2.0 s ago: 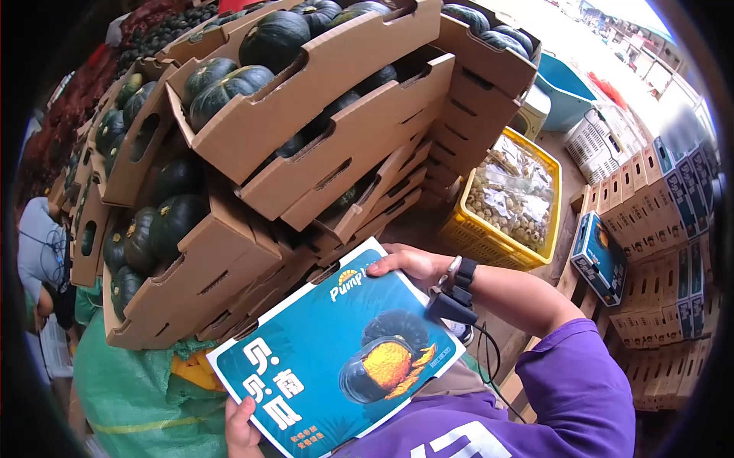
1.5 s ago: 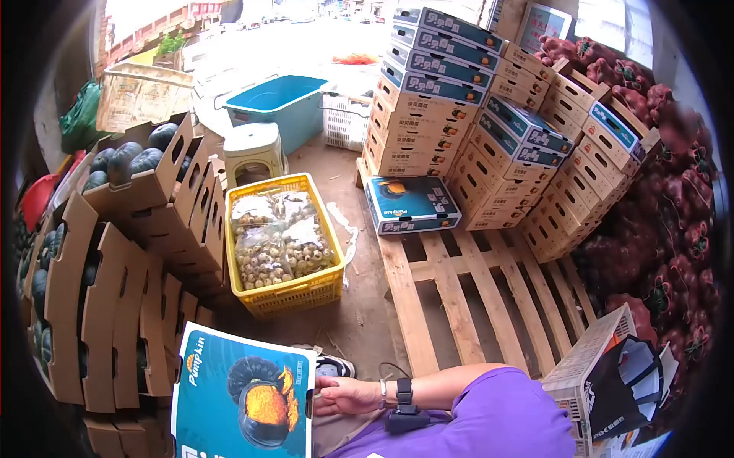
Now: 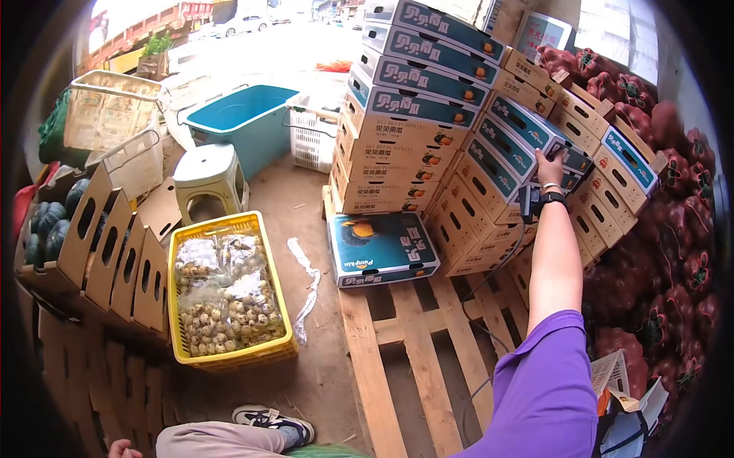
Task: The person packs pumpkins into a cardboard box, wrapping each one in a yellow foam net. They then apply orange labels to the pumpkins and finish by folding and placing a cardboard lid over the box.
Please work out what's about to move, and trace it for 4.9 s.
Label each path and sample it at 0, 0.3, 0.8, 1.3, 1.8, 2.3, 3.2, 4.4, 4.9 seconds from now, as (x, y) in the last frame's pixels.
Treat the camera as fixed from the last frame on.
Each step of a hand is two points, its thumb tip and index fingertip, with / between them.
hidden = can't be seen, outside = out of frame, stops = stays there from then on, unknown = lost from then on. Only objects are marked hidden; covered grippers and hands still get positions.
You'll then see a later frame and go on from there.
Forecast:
right hand: (539, 148)/(561, 148) (333, 305)/(324, 291) unknown

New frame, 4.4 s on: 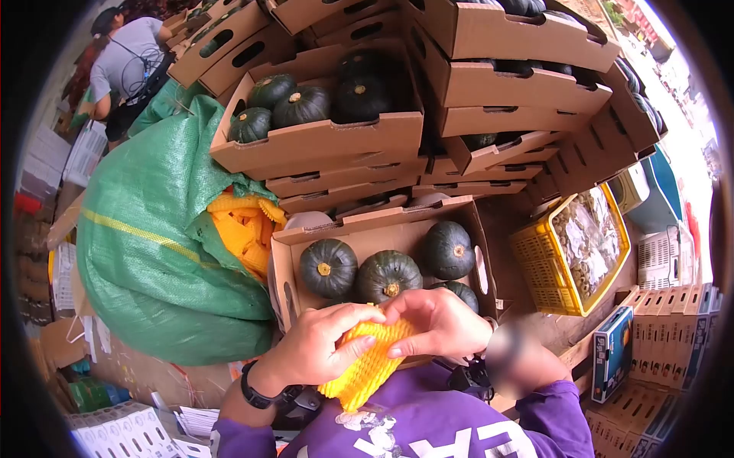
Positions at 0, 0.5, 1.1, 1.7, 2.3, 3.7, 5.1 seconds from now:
large dark green pumpkin: (389, 281) (389, 281) (362, 263) (343, 260) (386, 277) (335, 285) (335, 285)
dark green pumpkin: (328, 267) (328, 267) (328, 267) (328, 267) (328, 267) hidden (305, 252)
yellow foam net: (365, 358) (404, 344) (292, 243) (339, 220) (408, 270) (357, 285) (357, 285)
yellow foam net: hidden hidden hidden hidden hidden (330, 269) (257, 273)
left hand: (371, 350)/(382, 305) (366, 366)/(365, 330) (307, 267)/(305, 233) (339, 274)/(314, 225) (391, 321)/(394, 237) (306, 267)/(293, 241) (241, 282)/(246, 251)
right hand: (390, 347)/(394, 321) (417, 317)/(409, 302) (378, 290)/(349, 234) (386, 237)/(388, 219) (400, 301)/(392, 228) (333, 227)/(326, 221) (289, 274)/(285, 227)

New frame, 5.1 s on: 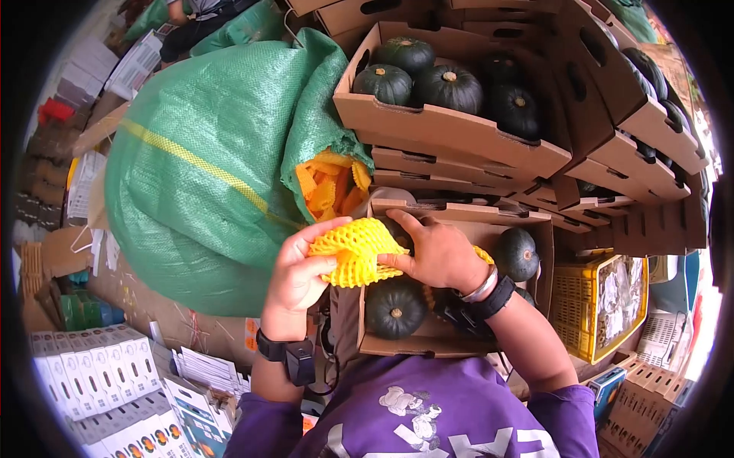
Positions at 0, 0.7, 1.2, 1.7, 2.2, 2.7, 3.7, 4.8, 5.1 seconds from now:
large dark green pumpkin: (452, 295) (452, 295) (452, 295) (452, 295) (452, 295) (452, 295) (462, 284) (464, 268) (464, 268)
dark green pumpkin: (397, 235) hidden hidden (396, 248) (390, 263) (414, 276) (416, 244) hidden hidden
yellow foam net: (459, 286) (459, 286) (459, 286) (459, 286) (459, 286) (459, 286) (448, 294) (463, 264) (463, 264)
yellow foam net: (358, 252) (375, 260) (388, 273) (363, 233) (392, 226) (435, 269) (431, 234) hidden hidden
green woven sack of foam nets: (224, 177) (224, 177) (224, 177) (224, 177) (224, 177) (224, 177) (224, 177) (193, 179) (192, 177)
left hand: (345, 262)/(355, 225) (335, 283)/(360, 240) (338, 255)/(393, 240) (385, 283)/(368, 215) (394, 287)/(357, 224) (429, 311)/(453, 244) (412, 272)/(409, 221) (207, 252)/(197, 231) (238, 216)/(188, 191)
right hand: (390, 261)/(395, 208) (413, 249)/(401, 245) (406, 232)/(403, 226) (408, 285)/(387, 240) (453, 248)/(458, 236) (449, 251)/(426, 238) (442, 276)/(454, 246) (215, 209)/(196, 205) (210, 206)/(210, 185)

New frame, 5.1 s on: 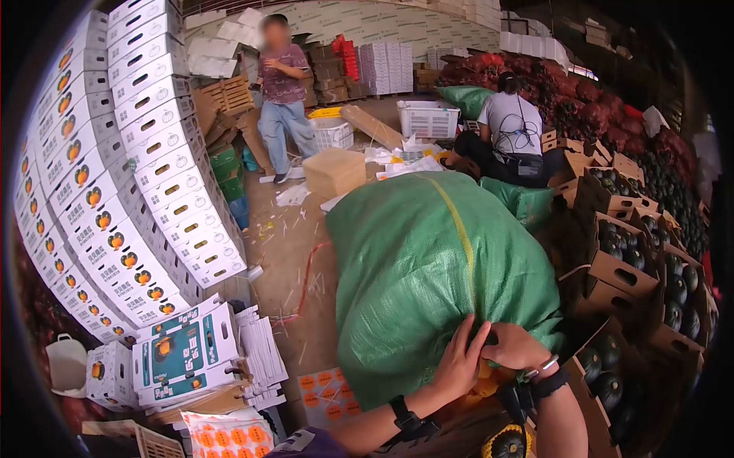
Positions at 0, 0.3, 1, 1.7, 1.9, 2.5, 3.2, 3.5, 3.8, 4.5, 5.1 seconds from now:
yellow foam net: hidden hidden hidden hidden hidden outside outside (484, 441) (504, 455) outside outside
green woven sack of foam nets: (442, 281) (441, 284) (448, 262) (441, 283) stops
left hand: (483, 363)/(488, 325) (445, 323)/(460, 319) (435, 251)/(428, 223) (476, 361)/(482, 341) (455, 342)/(466, 320) outside outside/(518, 453) (481, 443)/(492, 432) outside/(508, 455) outside/(505, 456) outside
right hand: (490, 349)/(494, 334) (485, 378)/(485, 359) (506, 338)/(529, 298) outside/(504, 431) outside outside outside outside outside outside outside/(505, 446)

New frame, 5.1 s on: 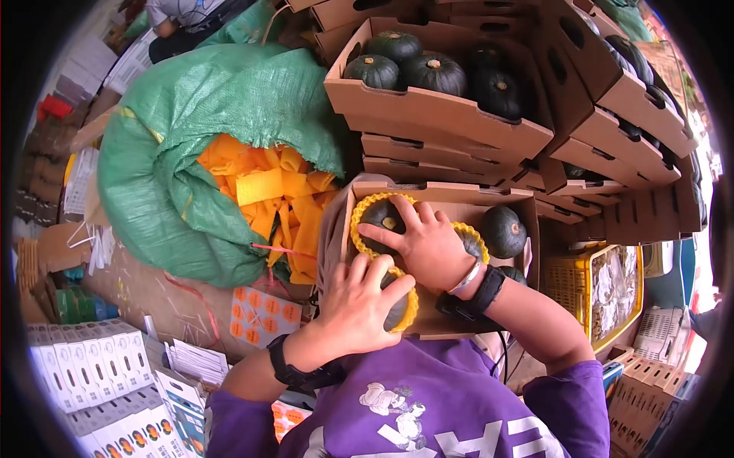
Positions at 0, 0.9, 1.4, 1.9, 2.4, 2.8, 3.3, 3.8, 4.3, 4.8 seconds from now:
large dark green pumpkin: (462, 248) (444, 261) (447, 260) (451, 244) stops
dark green pumpkin: (384, 300) (385, 293) (387, 293) (379, 280) stops
yellow foam net: (469, 242) (424, 261) (434, 242) (458, 237) stops
yellow foam net: (401, 302) (387, 304) (371, 283) (400, 290) stops
green woven sack of foam nets: (218, 160) (218, 160) (218, 160) (211, 149) (203, 159) (210, 151) (202, 151) (206, 152) (200, 147) (208, 162)
left hand: (402, 322)/(412, 276) (407, 249)/(423, 218) (422, 313)/(419, 278) (250, 124)/(276, 92) (226, 109)/(234, 119) (249, 92)/(254, 104) (220, 105)/(219, 116) (207, 110)/(218, 99) (211, 95)/(203, 84) (276, 147)/(272, 137)
right hand: (400, 254)/(368, 230) (437, 291)/(423, 242) (434, 288)/(425, 236) (305, 267)/(295, 238) (265, 151)/(291, 92) (260, 143)/(275, 128) (282, 125)/(291, 123) (323, 109)/(339, 118) (331, 96)/(327, 110) (274, 201)/(277, 165)

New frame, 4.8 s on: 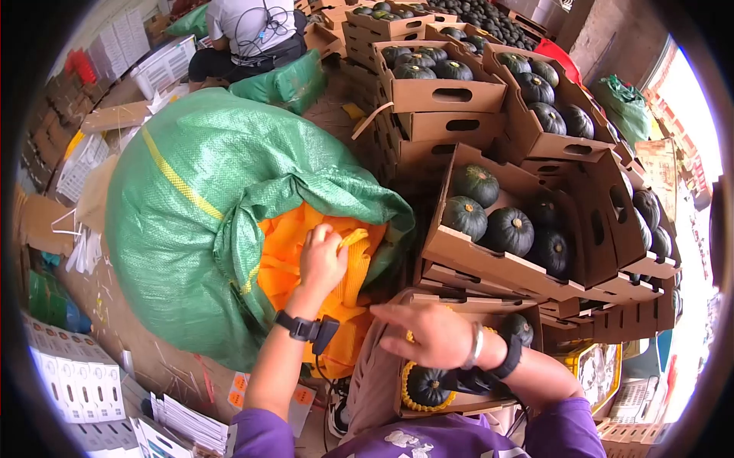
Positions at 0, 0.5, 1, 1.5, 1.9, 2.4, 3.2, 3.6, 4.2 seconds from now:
open cardboard pumpkin box: (470, 355) (470, 355) (470, 355) (470, 355) (470, 355) (470, 355) (483, 366) (470, 366) (470, 366)
dark green pumpkin: (516, 331) (516, 331) (516, 331) (515, 361) (520, 405) (525, 379) (529, 348) stops
yellow foam net: (492, 354) (492, 354) (492, 354) (492, 354) (492, 354) (492, 354) (492, 354) (498, 376) (482, 371)
yellow foam net: (353, 254) (484, 419) (526, 375) (546, 366) (557, 377) (554, 382) (546, 351) (531, 344) (531, 346)
left hand: (345, 255)/(342, 243) (486, 416)/(480, 401) (523, 386)/(523, 375) (545, 386)/(539, 353) (555, 421)/(555, 368) (551, 397)/(546, 355) (536, 373)/(544, 334) (498, 393)/(513, 347) (328, 328)/(313, 320)
right hand: (387, 342)/(381, 301) (492, 416)/(492, 409) (532, 380)/(535, 362) (557, 379)/(563, 349) (555, 366)/(544, 360) (569, 374)/(554, 351) (557, 364)/(562, 353) (525, 368)/(529, 338) (497, 395)/(500, 354)

